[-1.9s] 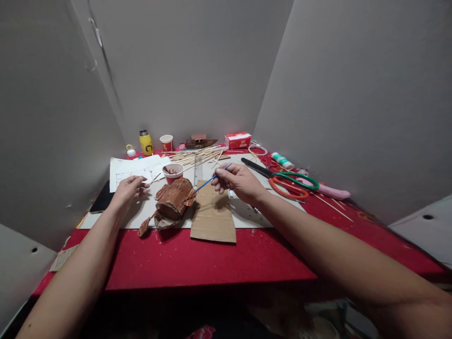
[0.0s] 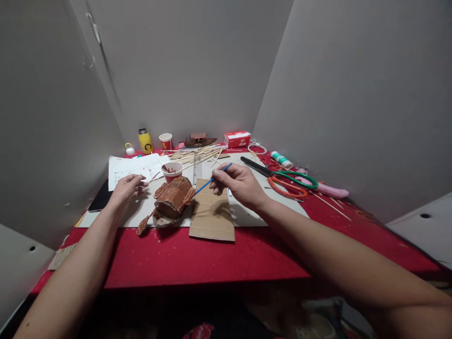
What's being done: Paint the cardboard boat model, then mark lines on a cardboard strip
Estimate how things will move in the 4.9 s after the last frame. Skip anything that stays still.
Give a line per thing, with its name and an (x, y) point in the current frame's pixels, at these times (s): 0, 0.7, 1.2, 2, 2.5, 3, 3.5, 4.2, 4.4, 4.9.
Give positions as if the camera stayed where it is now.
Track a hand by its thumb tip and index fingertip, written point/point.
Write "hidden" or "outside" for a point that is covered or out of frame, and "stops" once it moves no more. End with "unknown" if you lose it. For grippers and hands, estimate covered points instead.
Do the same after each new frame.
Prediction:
blue paintbrush: (210, 182) (211, 180) (212, 181) (216, 173) (219, 172) (219, 174) (220, 170) (218, 172) (218, 175) (217, 176)
right hand: (212, 173)/(214, 180) (214, 172)/(216, 178) (215, 170)/(217, 175) (221, 164)/(224, 169) (224, 163)/(225, 168) (225, 161)/(228, 168) (225, 159)/(229, 166) (223, 163)/(225, 169) (224, 163)/(225, 168) (222, 167)/(224, 172)

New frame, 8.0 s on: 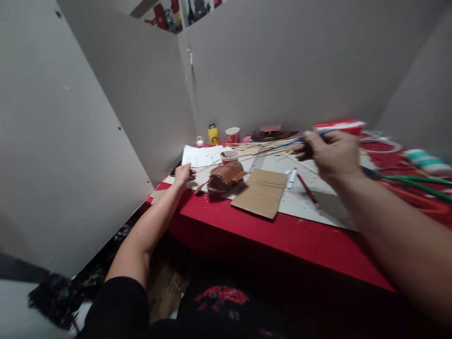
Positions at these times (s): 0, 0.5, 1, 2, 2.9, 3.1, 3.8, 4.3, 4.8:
blue paintbrush: (291, 143) (295, 142) (298, 139) (307, 137) (299, 138) (296, 139) (290, 143) (280, 149) (278, 150)
paper cup of brown paint: (230, 157) (230, 157) (230, 157) (231, 151) (244, 150) stops
right hand: (298, 131)/(302, 141) (306, 136)/(305, 142) (308, 121)/(309, 139) (310, 122)/(311, 140) (312, 121)/(314, 138) (307, 123)/(310, 138) (301, 130)/(301, 141) (289, 137)/(292, 146) (287, 138)/(291, 148)

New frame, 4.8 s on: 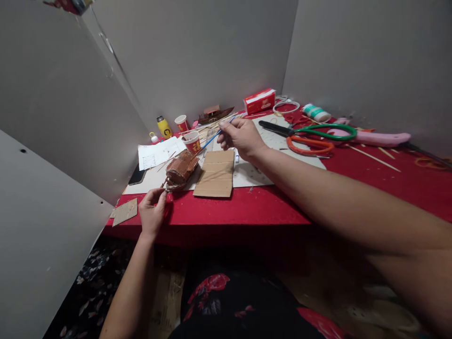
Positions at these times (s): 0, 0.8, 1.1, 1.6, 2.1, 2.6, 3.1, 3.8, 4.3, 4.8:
blue paintbrush: (215, 136) (213, 141) (212, 143) (212, 144) (212, 143) (211, 149) (204, 157) (206, 149) (210, 149) (212, 137)
brown cardboard boat model: (181, 170) (181, 170) (181, 169) (182, 168) (181, 168) (180, 168) (179, 167) (177, 166) (176, 165) (170, 161)
left hand: (165, 193)/(165, 191) (167, 191)/(169, 189) (168, 191)/(170, 189) (170, 190)/(173, 189) (167, 189)/(169, 189) (165, 187)/(165, 187) (166, 187)/(168, 186) (159, 180)/(157, 180) (158, 177)/(155, 178) (148, 170)/(146, 171)
right hand: (219, 123)/(223, 131) (211, 124)/(221, 135) (211, 126)/(219, 137) (208, 131)/(216, 141) (211, 132)/(216, 139) (213, 138)/(215, 143) (203, 153)/(204, 156) (207, 143)/(209, 145) (209, 149)/(212, 147) (217, 139)/(213, 135)

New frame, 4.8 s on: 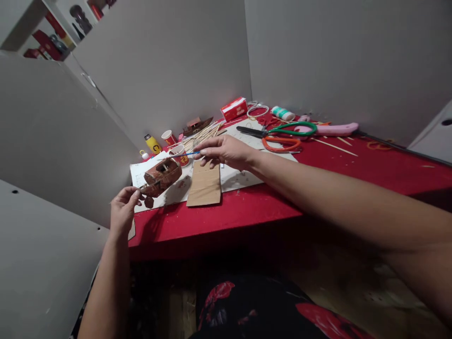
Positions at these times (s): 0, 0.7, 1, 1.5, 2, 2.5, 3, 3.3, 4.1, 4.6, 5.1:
blue paintbrush: (194, 153) (207, 177) (203, 191) (206, 182) (209, 179) (212, 177) (202, 184) (198, 189) (182, 197) (183, 200) (185, 194)
brown cardboard boat model: (162, 178) (163, 168) (176, 168) (174, 166) (170, 166) (169, 166) (165, 168) stops
left hand: (140, 191)/(139, 192) (137, 184)/(135, 185) (148, 186)/(145, 184) (149, 184)/(145, 183) (145, 184)/(143, 184) (143, 185)/(142, 184) (139, 188)/(139, 187) (143, 186)/(143, 187) (149, 184)/(149, 184) (151, 182)/(153, 183) (154, 182)/(155, 184)
right hand: (199, 154)/(194, 151) (218, 190)/(215, 187) (219, 203)/(207, 191) (216, 200)/(205, 189) (215, 197)/(204, 190) (217, 185)/(211, 184) (217, 192)/(209, 185) (215, 202)/(204, 193) (195, 211)/(184, 201) (196, 213)/(184, 202) (200, 209)/(189, 197)

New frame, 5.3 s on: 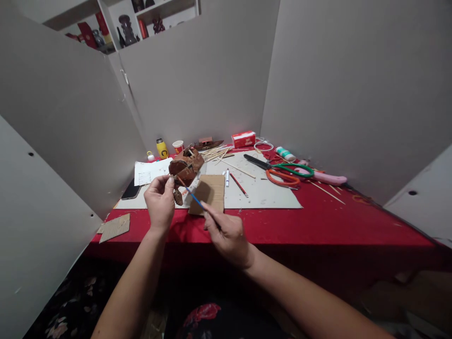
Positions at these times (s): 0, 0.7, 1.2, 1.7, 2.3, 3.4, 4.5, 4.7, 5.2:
blue paintbrush: (197, 201) (200, 201) (203, 195) (197, 202) (217, 194) (224, 187) (236, 187) (236, 189) (227, 192)
brown cardboard boat model: (186, 169) (186, 169) (185, 171) (185, 171) (186, 173) (181, 177) (178, 182) stops
left hand: (174, 178)/(173, 180) (168, 178)/(167, 179) (170, 180)/(170, 181) (172, 181)/(172, 182) (168, 182)/(167, 183) (155, 189)/(154, 189) (148, 196)/(146, 195) stops
right hand: (208, 216)/(199, 201) (212, 215)/(203, 201) (212, 216)/(203, 202) (208, 218)/(199, 205) (224, 211)/(216, 198) (229, 203)/(220, 189) (245, 191)/(237, 188) (244, 191)/(238, 187) (236, 191)/(229, 186)

